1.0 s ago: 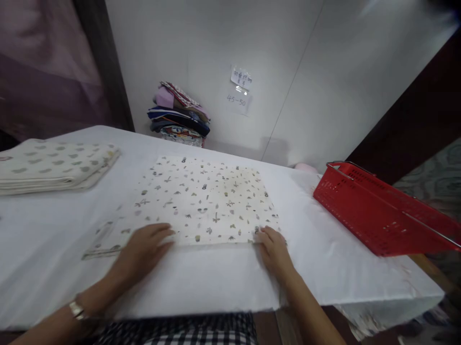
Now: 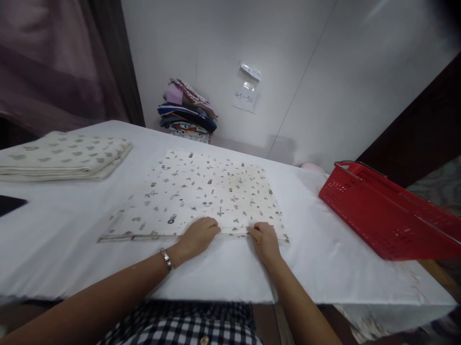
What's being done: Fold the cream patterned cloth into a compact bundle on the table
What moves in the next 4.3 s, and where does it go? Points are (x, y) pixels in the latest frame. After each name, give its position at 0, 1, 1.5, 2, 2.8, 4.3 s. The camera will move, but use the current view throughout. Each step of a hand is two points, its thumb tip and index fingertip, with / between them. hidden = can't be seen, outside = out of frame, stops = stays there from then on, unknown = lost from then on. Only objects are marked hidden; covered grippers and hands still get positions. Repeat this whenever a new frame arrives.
left hand: (216, 230)/(218, 234) (219, 232)/(218, 235) (220, 228)/(218, 232) (215, 230)/(217, 234) (228, 232)/(222, 233) (229, 232)/(227, 236)

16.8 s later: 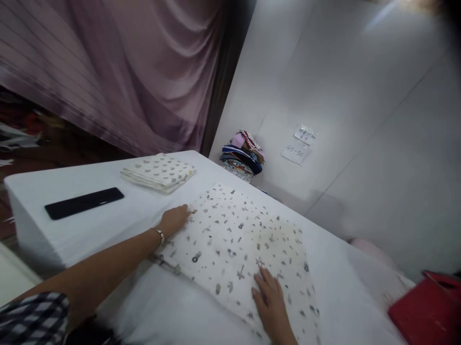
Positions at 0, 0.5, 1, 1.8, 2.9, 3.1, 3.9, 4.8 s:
cream cloth with small printed figures: (243, 247) (241, 249) (242, 263) (237, 253) stops
left hand: (190, 212)/(187, 213) (180, 224)/(177, 216) (160, 252)/(166, 243) (175, 264)/(178, 268) (183, 267)/(185, 271) (183, 264)/(186, 268) (182, 268)/(182, 275) (182, 264)/(182, 270)
right hand: (256, 289)/(252, 273) (242, 293)/(239, 278) (200, 290)/(195, 280) (200, 273)/(195, 275) (193, 280)/(192, 272) (200, 273)/(196, 269) (198, 273)/(194, 273) (201, 274)/(197, 269)

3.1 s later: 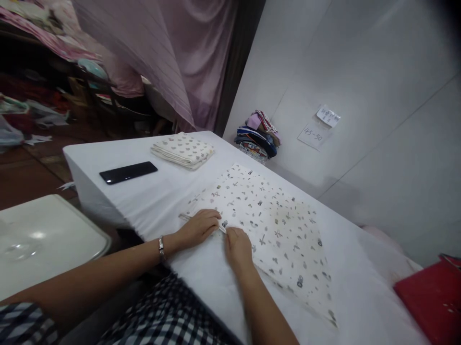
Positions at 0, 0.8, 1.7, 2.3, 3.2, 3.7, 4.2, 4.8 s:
left hand: (216, 226)/(217, 230) (215, 229)/(214, 235) (215, 226)/(214, 231) (220, 233)/(221, 235) (213, 232)/(216, 234) (201, 223)/(206, 225) (194, 218)/(197, 222) (185, 214)/(195, 214)
right hand: (228, 235)/(224, 232) (227, 235)/(222, 235) (229, 236)/(225, 232) (226, 236)/(224, 237) (221, 239)/(221, 241) stops

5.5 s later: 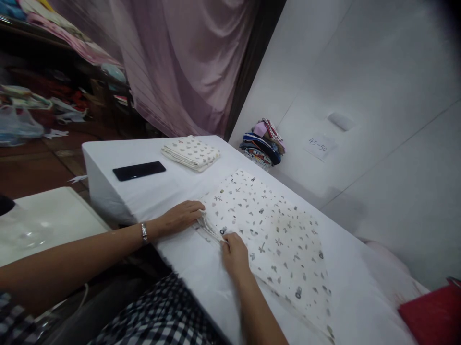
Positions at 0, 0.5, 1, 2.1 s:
left hand: (199, 217)/(203, 219) (195, 220)/(192, 226) (194, 218)/(198, 223) (212, 225)/(215, 219)

